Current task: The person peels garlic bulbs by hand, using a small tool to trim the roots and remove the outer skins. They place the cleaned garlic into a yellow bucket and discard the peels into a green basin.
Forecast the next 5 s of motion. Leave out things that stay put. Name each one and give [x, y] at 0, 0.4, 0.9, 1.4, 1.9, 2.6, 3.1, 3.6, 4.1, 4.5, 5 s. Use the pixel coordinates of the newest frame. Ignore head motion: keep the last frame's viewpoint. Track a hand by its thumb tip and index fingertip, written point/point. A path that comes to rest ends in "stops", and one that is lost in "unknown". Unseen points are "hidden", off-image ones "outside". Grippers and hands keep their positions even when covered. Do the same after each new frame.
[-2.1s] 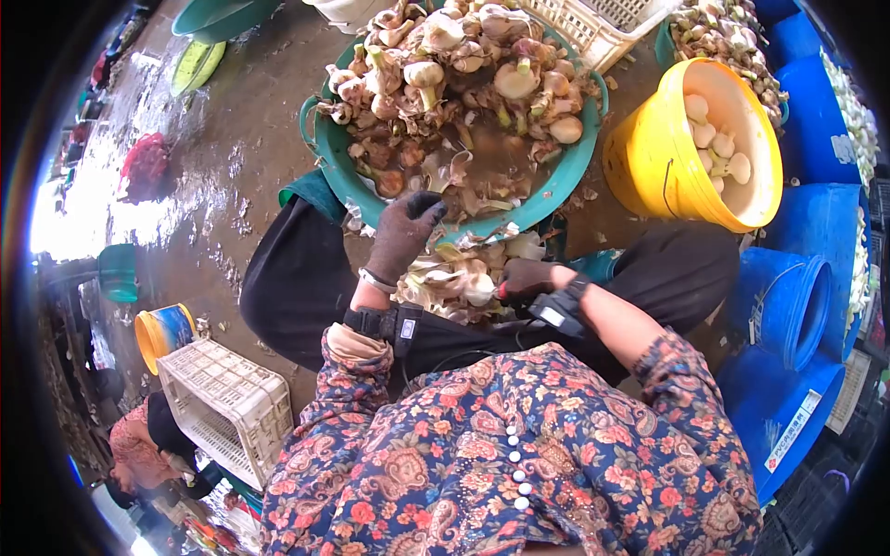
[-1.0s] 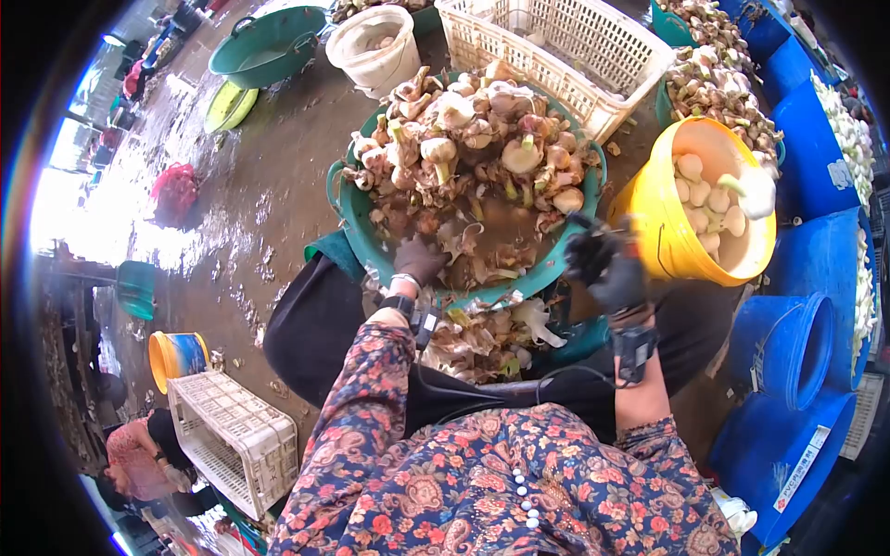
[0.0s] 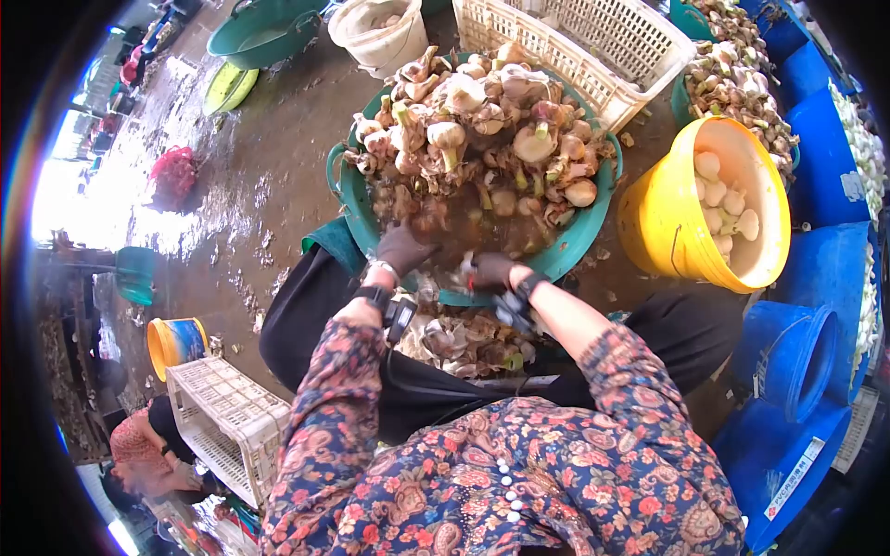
small knife with red band: [470, 275] [510, 317] [535, 268] [532, 294] [535, 280] [545, 316] [523, 292] [584, 260] [572, 262] [567, 263] [542, 262]
garlic bulb: hidden [477, 272] [501, 255] [499, 290] [511, 293] [495, 297] [498, 294] [555, 251] [522, 260] [516, 273] [673, 190]
piece of garlic skin: hidden hidden hidden hidden hidden hidden [466, 282] [395, 342] hidden hidden hidden
left hand: [440, 246]/[418, 222] [476, 259]/[462, 254] [512, 267]/[503, 246] [514, 316]/[500, 272] [510, 306]/[501, 276] [485, 290]/[490, 286] [459, 271]/[469, 262] [337, 302]/[353, 279] [484, 259]/[490, 258] [498, 279]/[501, 273] [487, 294]/[474, 269]
right hand: [464, 281]/[471, 274] [509, 327]/[517, 313] [526, 257]/[525, 264] [522, 280]/[526, 289] [522, 276]/[506, 281] [517, 322]/[504, 275] [508, 284]/[507, 273] [577, 247]/[556, 245] [557, 248]/[533, 244] [553, 251]/[525, 248] [679, 226]/[641, 203]

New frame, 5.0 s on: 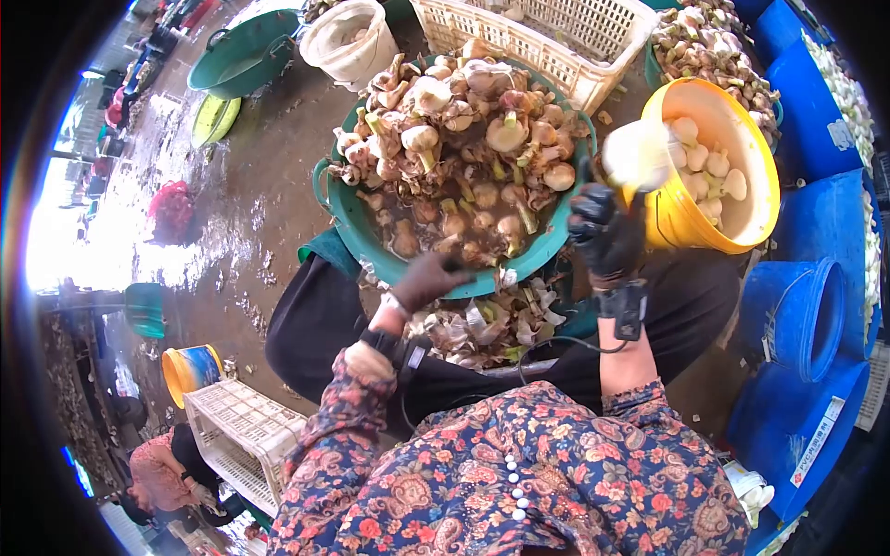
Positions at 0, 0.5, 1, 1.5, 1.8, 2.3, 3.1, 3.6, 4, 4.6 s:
small knife with red band: [524, 246] [505, 249] [525, 254] [499, 300] [533, 263] [514, 262] [515, 270] [497, 301] [545, 239] [543, 238]
garlic bulb: [448, 250] [484, 244] [491, 253] [495, 283] [490, 263] [489, 272] [487, 277] [466, 265] [517, 250] [519, 255]
left hand: [474, 283]/[460, 261] [494, 266]/[485, 241] [502, 285]/[496, 249] [482, 286]/[478, 281] [472, 287]/[472, 270] [500, 288]/[486, 252] [486, 288]/[476, 258] [457, 261]/[468, 264] [482, 357]/[487, 327] [462, 329]/[453, 308]
right hand: [650, 190]/[603, 172] [494, 242]/[506, 254] [514, 246]/[503, 251] [484, 302]/[505, 282] [502, 265]/[493, 252] [498, 246]/[491, 264] [501, 257]/[486, 275] [488, 292]/[475, 273] [535, 231]/[517, 235] [521, 253]/[507, 248]

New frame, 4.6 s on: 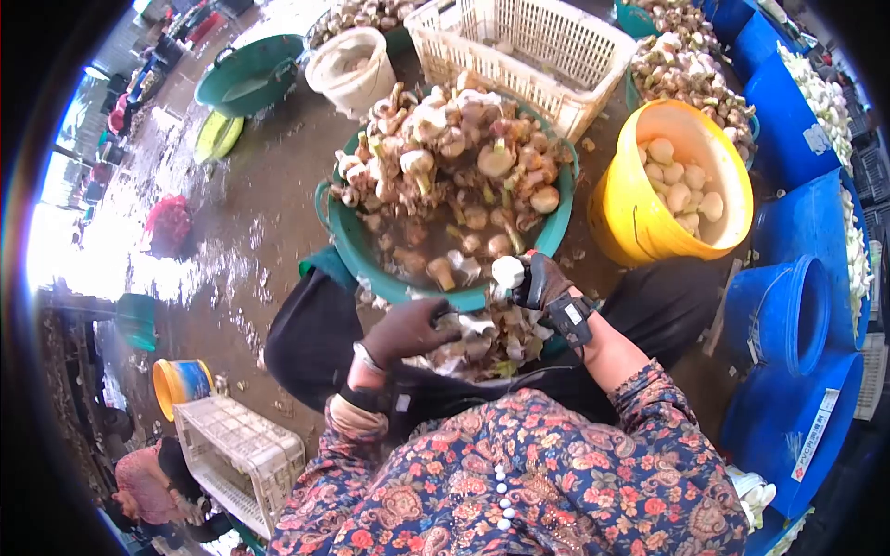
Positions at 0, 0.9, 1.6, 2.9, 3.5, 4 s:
small knife with red band: [530, 254] [415, 339] [403, 438] [510, 289] [510, 288] [486, 324]
left hand: [456, 333]/[447, 315] [383, 199]/[367, 206] [363, 175]/[364, 179] [469, 292]/[469, 293] [480, 298]/[473, 297] [448, 278]/[460, 286]
right hand: [509, 268]/[497, 265] [406, 330]/[399, 309] [384, 445]/[370, 439] [496, 277]/[488, 293] [494, 294]/[485, 303] [474, 317]/[465, 302]

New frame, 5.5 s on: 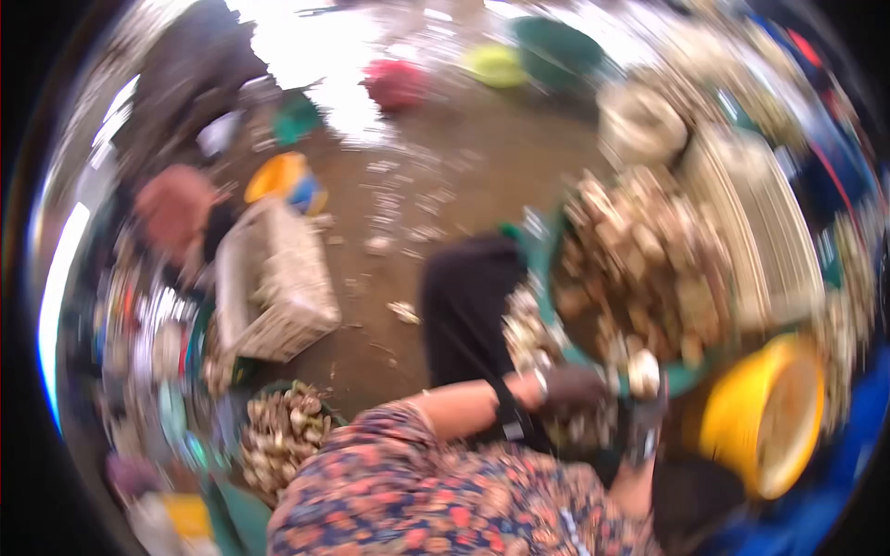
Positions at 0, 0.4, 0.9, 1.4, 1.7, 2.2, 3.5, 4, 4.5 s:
small knife with red band: hidden [676, 374] [670, 381] [657, 386] [656, 382] [656, 377] [631, 399] [627, 389] [614, 395]
garlic bulb: [642, 373] [652, 369] [645, 369] [641, 367] [707, 378] hidden hidden hidden hidden
garlic bulb: hidden hidden hidden hidden hidden [636, 345] [624, 384] [612, 388] [618, 365]
left hand: [590, 403]/[596, 402] [645, 379]/[660, 347] [607, 383]/[596, 377] [608, 363]/[605, 363] [604, 353]/[586, 347] [632, 354]/[633, 341] [614, 371]/[616, 371] [614, 378]/[612, 373] [607, 363]/[618, 351]
right hand: [658, 376]/[643, 359] [677, 361]/[666, 366] [666, 371]/[653, 360] [650, 372]/[639, 361] [718, 389]/[712, 364] [654, 364]/[650, 380] [625, 385]/[623, 371] [623, 374]/[614, 377] [613, 384]/[623, 355]

